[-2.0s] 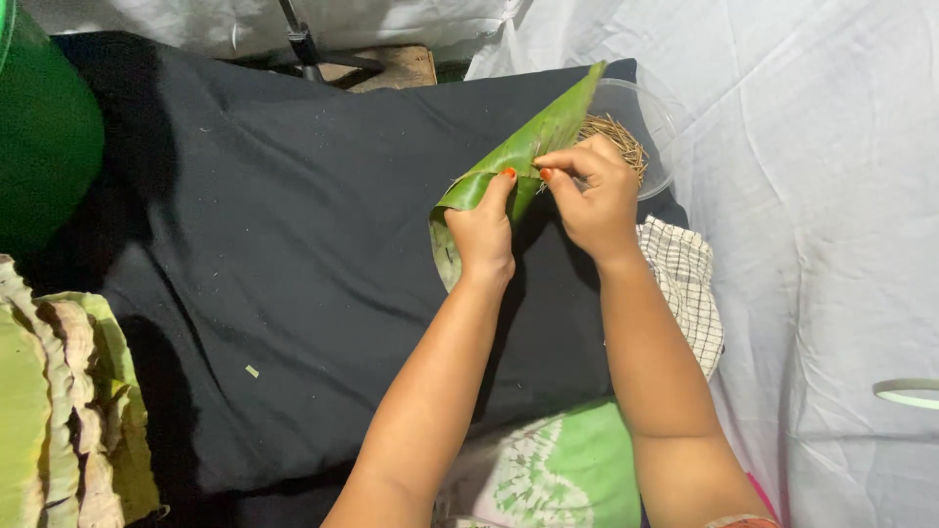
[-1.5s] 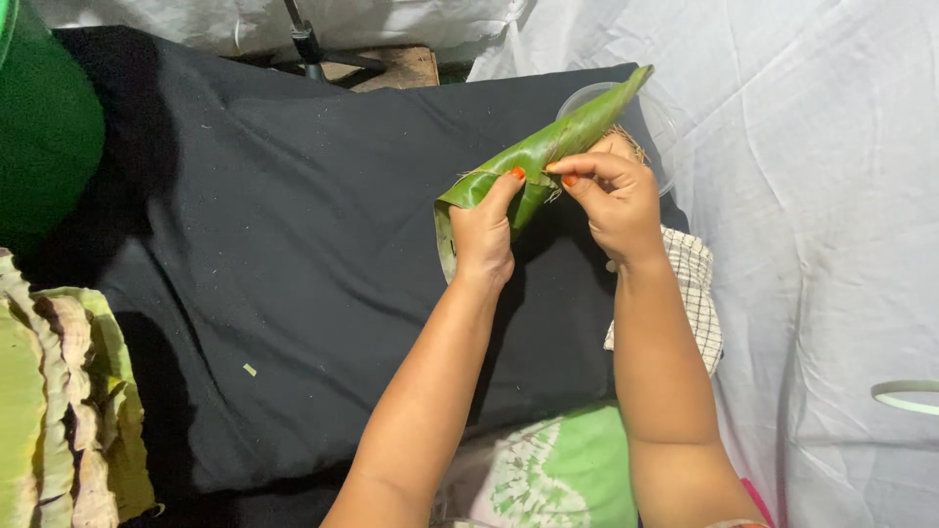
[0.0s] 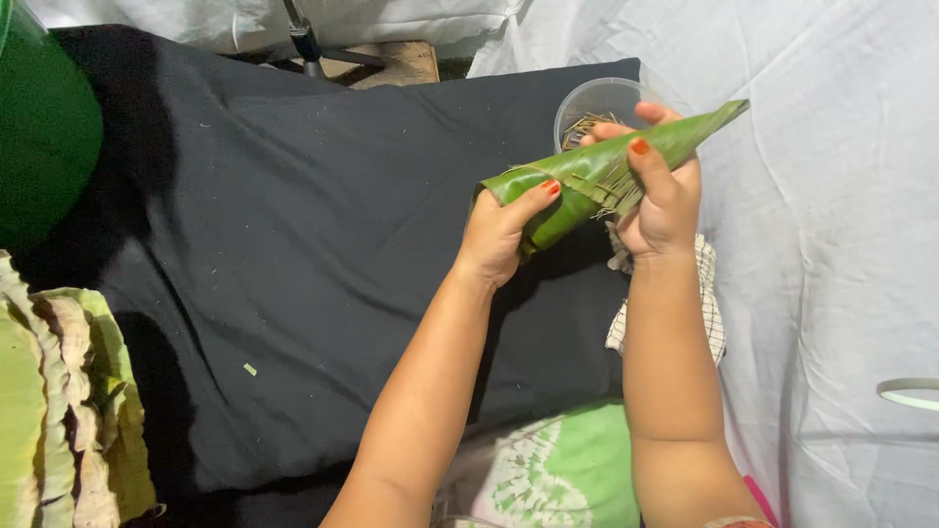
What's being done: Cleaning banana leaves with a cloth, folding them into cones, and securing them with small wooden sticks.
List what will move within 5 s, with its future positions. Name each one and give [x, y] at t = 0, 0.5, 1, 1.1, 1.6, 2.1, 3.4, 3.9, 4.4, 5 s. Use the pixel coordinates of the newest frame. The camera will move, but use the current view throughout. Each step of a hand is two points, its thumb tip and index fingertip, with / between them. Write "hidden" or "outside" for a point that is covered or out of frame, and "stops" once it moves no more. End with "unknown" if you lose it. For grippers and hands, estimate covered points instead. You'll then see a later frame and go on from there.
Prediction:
rolled banana leaf cone: [590, 176] [547, 187] [516, 72] [498, 64] [505, 80] [515, 194] outside outside outside outside
left hand: [555, 186]/[553, 177] [470, 153]/[488, 175] [419, 154]/[370, 136] [474, 157]/[421, 134] [515, 181]/[486, 151] [432, 265]/[473, 275] outside outside outside outside
right hand: [635, 141]/[646, 113] [668, 144]/[650, 151] [651, 144]/[647, 127] [625, 156]/[626, 140] [585, 164]/[574, 152] [629, 187]/[534, 139] unknown

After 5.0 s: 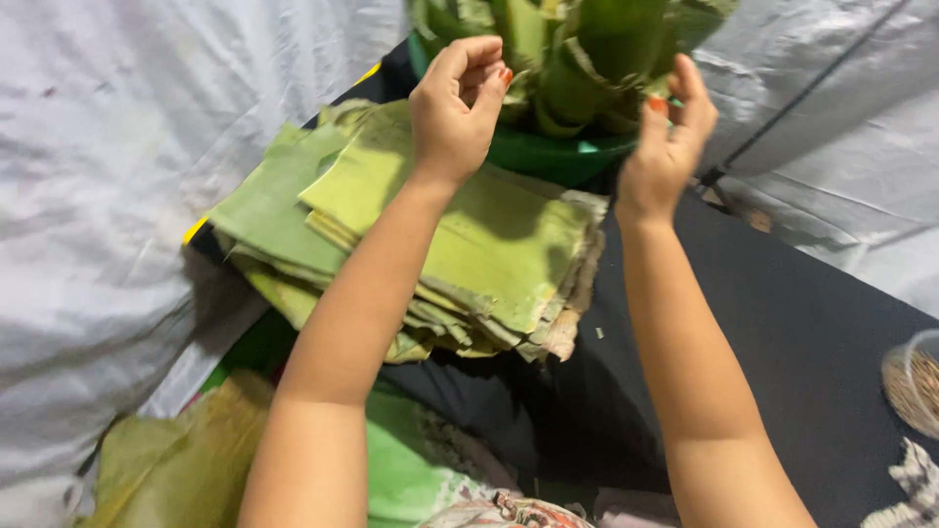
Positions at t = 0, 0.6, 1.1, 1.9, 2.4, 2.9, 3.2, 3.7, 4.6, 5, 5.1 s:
flat banana leaf sheet: [448, 220] [447, 201] [438, 214] [531, 253] [681, 337] [735, 390] [728, 390] [747, 403] stops
white checkered cloth: [913, 491] [913, 491] [913, 491] [913, 491] [913, 491] [913, 491] outside outside [711, 381] [813, 410] [827, 420]
left hand: [503, 81]/[496, 50] [341, 202]/[327, 188] [330, 216]/[302, 191] [383, 226]/[380, 220] [553, 308]/[546, 300] [602, 353]/[593, 350] [601, 334]/[589, 322] [622, 356]/[629, 327] stops
right hand: [649, 103]/[679, 62] [525, 291]/[529, 259] [530, 306]/[540, 278] [645, 362]/[671, 331] [786, 453]/[820, 436] [860, 509]/[895, 499] [891, 525]/[927, 520] outside [686, 382]/[702, 348] [785, 408]/[798, 378] [810, 418]/[818, 390]

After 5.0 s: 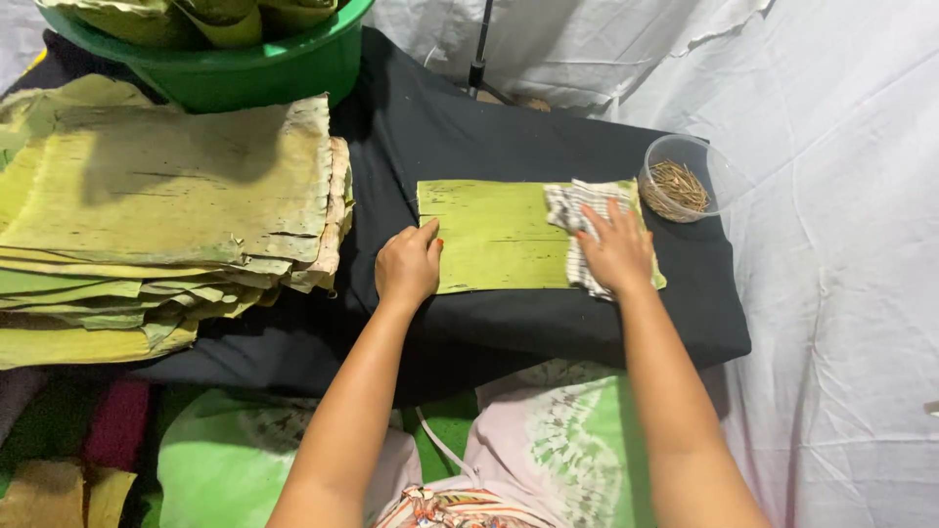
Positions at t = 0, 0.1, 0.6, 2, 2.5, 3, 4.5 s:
white checkered cloth: [596, 227] [610, 232] [531, 229] [513, 241] [611, 243] [521, 238] [512, 245]
right hand: [578, 235]/[581, 209] [600, 236]/[599, 214] [534, 217]/[537, 196] [496, 250]/[498, 216] [596, 245]/[594, 221] [520, 233]/[524, 213] [493, 256]/[496, 221]

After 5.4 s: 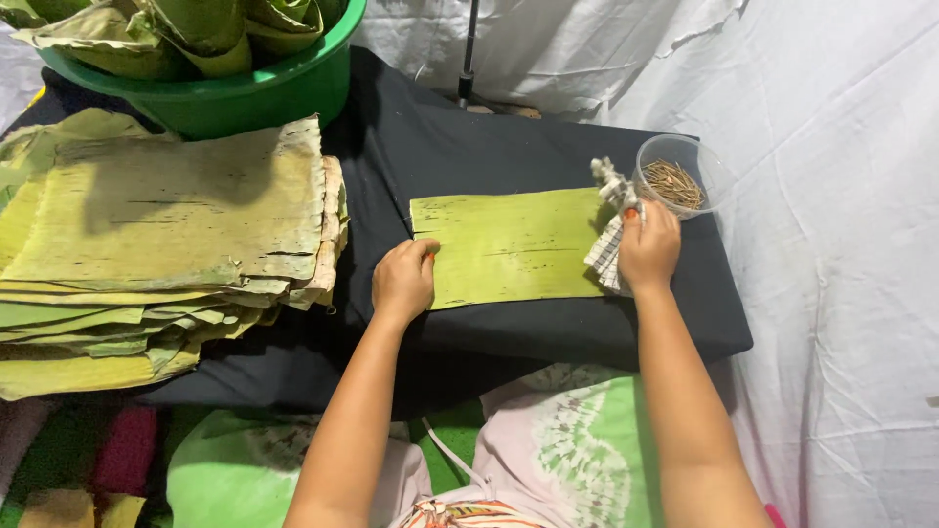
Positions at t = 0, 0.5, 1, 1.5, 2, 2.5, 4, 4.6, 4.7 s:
white checkered cloth: [613, 227] [543, 251] [543, 251] [543, 251] [542, 242] [527, 239] [497, 228] [454, 210] [433, 210]
left hand: [428, 258]/[438, 249] [429, 259]/[438, 248] [430, 259]/[438, 249] [422, 250]/[420, 229] [571, 268]/[566, 249] [595, 277]/[575, 245] [576, 269]/[561, 238] [522, 241]/[509, 211] [494, 233]/[489, 209]
right hand: [627, 211]/[631, 215] [571, 247]/[569, 231] [646, 263]/[652, 243] [644, 266]/[642, 254] stops

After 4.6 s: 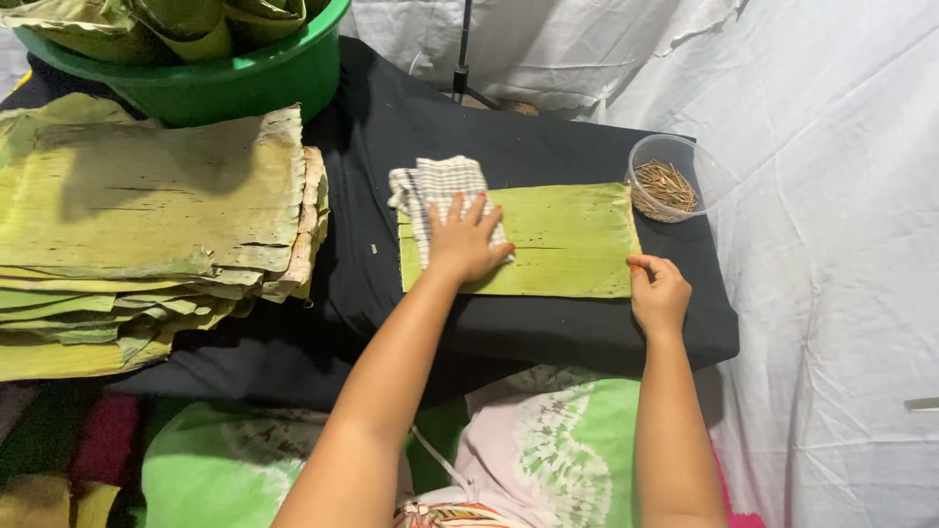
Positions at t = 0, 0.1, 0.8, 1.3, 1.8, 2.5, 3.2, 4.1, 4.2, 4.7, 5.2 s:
white checkered cloth: [446, 208] [425, 207] [475, 238] [510, 241] [433, 227] [394, 172] [497, 238] [509, 225] [527, 252] [498, 242] [413, 222]
left hand: [512, 242]/[501, 212] [484, 233]/[481, 209] [565, 272]/[564, 236] [579, 289]/[579, 253] [497, 254]/[479, 223] [379, 164]/[371, 122] [549, 271]/[545, 241] [557, 246]/[545, 222] [567, 275]/[554, 246] [540, 273]/[523, 237] [453, 247]/[437, 215]

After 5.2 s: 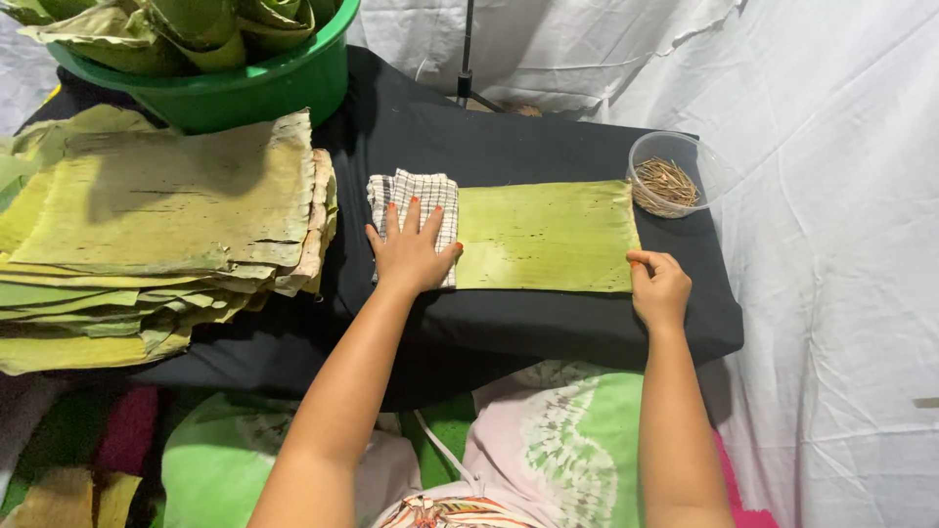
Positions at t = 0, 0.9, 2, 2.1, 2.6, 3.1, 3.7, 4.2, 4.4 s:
flat banana leaf sheet: [522, 236] [539, 232] [551, 236] [555, 237] [573, 259] [556, 255] [535, 240] stops
white checkered cloth: [414, 220] [381, 200] [379, 209] stops
left hand: [455, 244]/[439, 214] [416, 244]/[416, 205] [422, 242]/[436, 235] [421, 237]/[436, 229] [418, 220]/[430, 206] [425, 198]/[430, 192] [417, 203]/[422, 200] [443, 235]/[423, 184] [440, 228]/[429, 186]
right hand: [637, 268]/[628, 257] [656, 266]/[651, 253] [685, 283]/[680, 264] [691, 275]/[688, 259] [741, 258]/[742, 254] [694, 211]/[697, 216] [639, 258]/[648, 225] [638, 257]/[640, 243] [631, 259]/[633, 247]

